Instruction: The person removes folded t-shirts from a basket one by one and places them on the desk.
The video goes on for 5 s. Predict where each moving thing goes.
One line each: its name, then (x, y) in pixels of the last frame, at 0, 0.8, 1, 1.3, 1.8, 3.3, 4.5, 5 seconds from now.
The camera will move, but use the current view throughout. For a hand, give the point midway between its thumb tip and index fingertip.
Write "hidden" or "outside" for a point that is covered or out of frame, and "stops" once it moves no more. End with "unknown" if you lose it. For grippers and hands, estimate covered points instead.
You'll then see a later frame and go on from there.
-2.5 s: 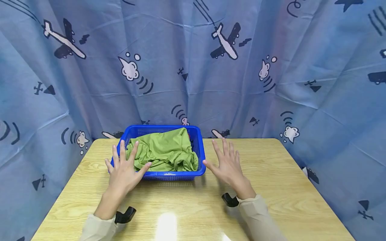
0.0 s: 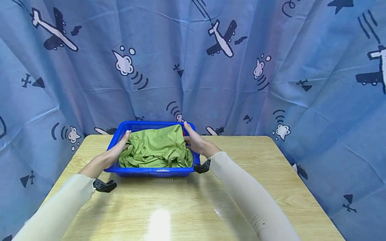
left hand: (137, 131) (137, 128) (136, 128) (139, 128) (142, 128) (152, 144) (144, 139) (140, 133)
right hand: (192, 124) (192, 124) (191, 124) (191, 125) (191, 125) (178, 135) (181, 140) (182, 133)

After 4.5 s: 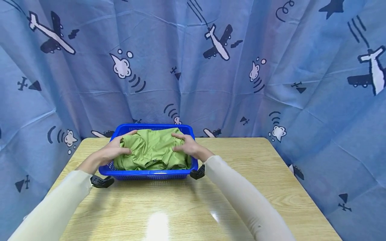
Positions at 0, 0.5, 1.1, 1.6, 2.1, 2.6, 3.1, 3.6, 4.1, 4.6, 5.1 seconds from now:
green folded t-shirt: (153, 149) (152, 146) (158, 139) (168, 136) (182, 134) (198, 135) (212, 137) (222, 138) (235, 142) (241, 145) (242, 146)
left hand: (141, 141) (138, 135) (142, 125) (150, 121) (164, 118) (180, 120) (191, 120) (204, 123) (217, 131) (224, 134) (227, 135)
right hand: (178, 141) (180, 135) (187, 126) (199, 121) (214, 119) (228, 121) (239, 123) (248, 124) (259, 129) (264, 131) (264, 134)

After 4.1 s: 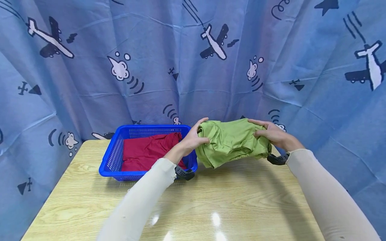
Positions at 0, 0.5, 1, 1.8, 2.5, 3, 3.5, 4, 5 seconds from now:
green folded t-shirt: (233, 141) (239, 143) (240, 144) (233, 148) (232, 150) (231, 153) stops
left hand: (215, 130) (222, 133) (225, 134) (222, 138) (219, 139) (221, 138) (222, 135) (223, 134) (199, 138)
right hand: (257, 127) (262, 130) (263, 132) (255, 137) (254, 140) (256, 142) (255, 136) (245, 132) (222, 132)

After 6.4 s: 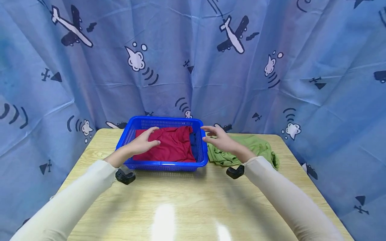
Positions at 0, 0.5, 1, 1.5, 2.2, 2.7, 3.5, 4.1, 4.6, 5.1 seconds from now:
left hand: (166, 135) (153, 134) (152, 138) (154, 136) (156, 135) (158, 137) (157, 140) (161, 142) (161, 140) (159, 134)
right hand: (208, 133) (195, 133) (191, 134) (192, 132) (191, 132) (189, 133) (184, 137) (181, 138) (180, 139) (182, 133)

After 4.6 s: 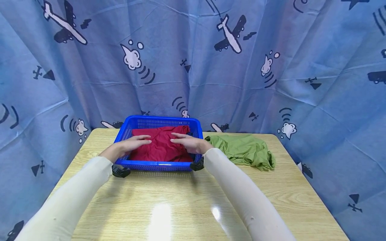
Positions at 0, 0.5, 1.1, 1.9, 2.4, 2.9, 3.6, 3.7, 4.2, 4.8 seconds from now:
red folded t-shirt: (160, 144) (162, 143) (164, 143) (163, 144) (163, 143) (163, 143) (163, 143) (163, 142) (163, 136) (167, 127)
left hand: (158, 139) (156, 134) (159, 129) (157, 133) (160, 133) (162, 142) (157, 138) (157, 136) (156, 127) (159, 117)
right hand: (177, 138) (179, 133) (179, 134) (180, 134) (180, 135) (178, 138) (182, 137) (183, 136) (185, 127) (191, 118)

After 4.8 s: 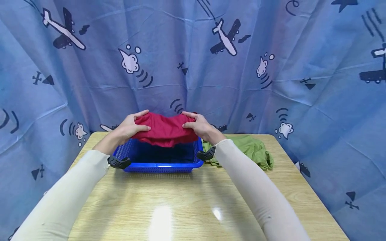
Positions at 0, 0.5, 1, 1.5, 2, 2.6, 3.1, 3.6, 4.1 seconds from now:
red folded t-shirt: (165, 129) (171, 126) (181, 123) (194, 120) (212, 126) (227, 132) (238, 135) (248, 140) (257, 151)
left hand: (157, 119) (162, 116) (172, 112) (184, 109) (202, 115) (218, 122) (228, 125) (238, 131) (246, 142)
right hand: (188, 119) (194, 115) (204, 111) (217, 108) (235, 113) (250, 119) (260, 122) (271, 129) (280, 140)

